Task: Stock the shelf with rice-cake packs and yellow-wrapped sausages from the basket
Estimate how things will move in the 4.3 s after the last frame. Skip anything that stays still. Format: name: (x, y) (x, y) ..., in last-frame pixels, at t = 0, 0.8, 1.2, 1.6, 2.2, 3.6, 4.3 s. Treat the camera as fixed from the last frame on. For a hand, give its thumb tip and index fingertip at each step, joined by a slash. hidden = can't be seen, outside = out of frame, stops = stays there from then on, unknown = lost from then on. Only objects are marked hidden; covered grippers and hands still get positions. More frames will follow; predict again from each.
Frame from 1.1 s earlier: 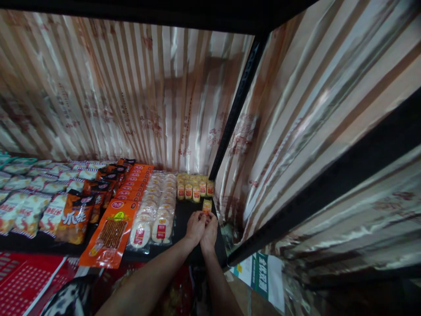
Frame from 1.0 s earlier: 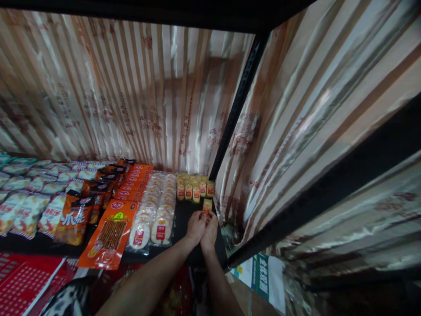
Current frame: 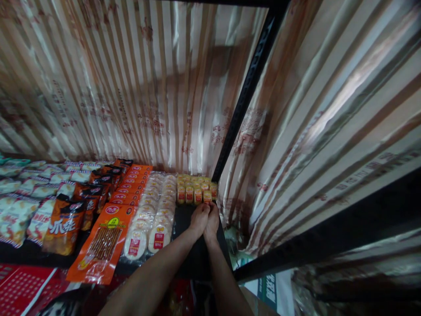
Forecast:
right hand: (207, 209)/(209, 203) (204, 207)/(208, 200) (204, 208)/(207, 200) (205, 209)/(205, 200) (211, 205)/(215, 196) (208, 203)/(211, 194) (208, 223)/(209, 212)

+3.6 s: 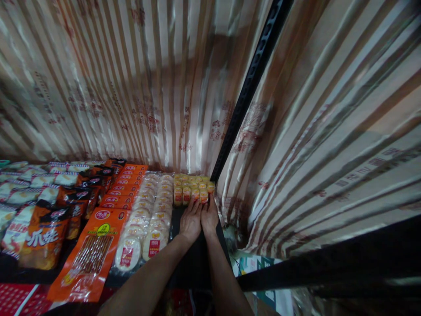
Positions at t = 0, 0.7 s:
left hand: (200, 214)/(203, 204) (200, 243)/(203, 229)
right hand: (208, 204)/(210, 194) (207, 226)/(209, 214)

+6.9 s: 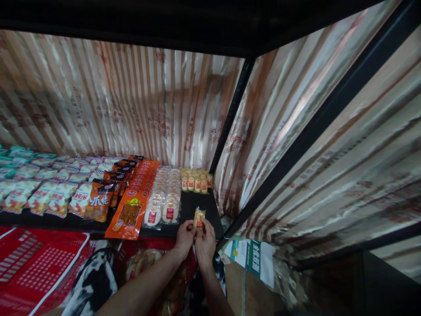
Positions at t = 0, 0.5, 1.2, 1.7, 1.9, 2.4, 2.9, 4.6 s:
small yellow snack pack with red label: (199, 219) (206, 208) (212, 193) (214, 187) (214, 187) (213, 184) stops
left hand: (196, 229)/(197, 224) (202, 212)/(206, 212) (212, 196)/(213, 198) (214, 191)/(216, 191) (219, 196)/(220, 191) (212, 190)/(216, 188) (217, 197)/(219, 188) (208, 194)/(211, 189)
right hand: (201, 228)/(201, 219) (206, 218)/(206, 209) (208, 207)/(212, 196) (207, 200)/(213, 191) (207, 198)/(214, 190) (206, 195)/(212, 187) (208, 196)/(210, 188) (209, 196)/(207, 188)

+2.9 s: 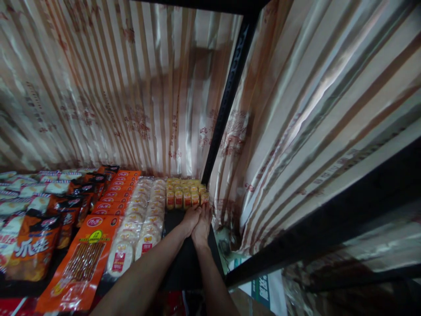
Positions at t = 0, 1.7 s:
left hand: (211, 216)/(214, 203) (199, 211)/(204, 203)

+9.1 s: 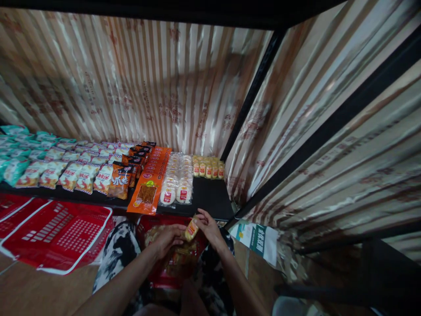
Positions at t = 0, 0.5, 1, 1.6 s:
small yellow snack pack with red label: (192, 229) (198, 221) (203, 207) (206, 198)
left hand: (183, 234)/(187, 230) (201, 224)/(197, 222) (204, 212)/(202, 211) (202, 204)/(203, 201)
right hand: (194, 219)/(197, 210) (199, 210)/(200, 203) (205, 207)/(208, 200) (207, 201)/(210, 196)

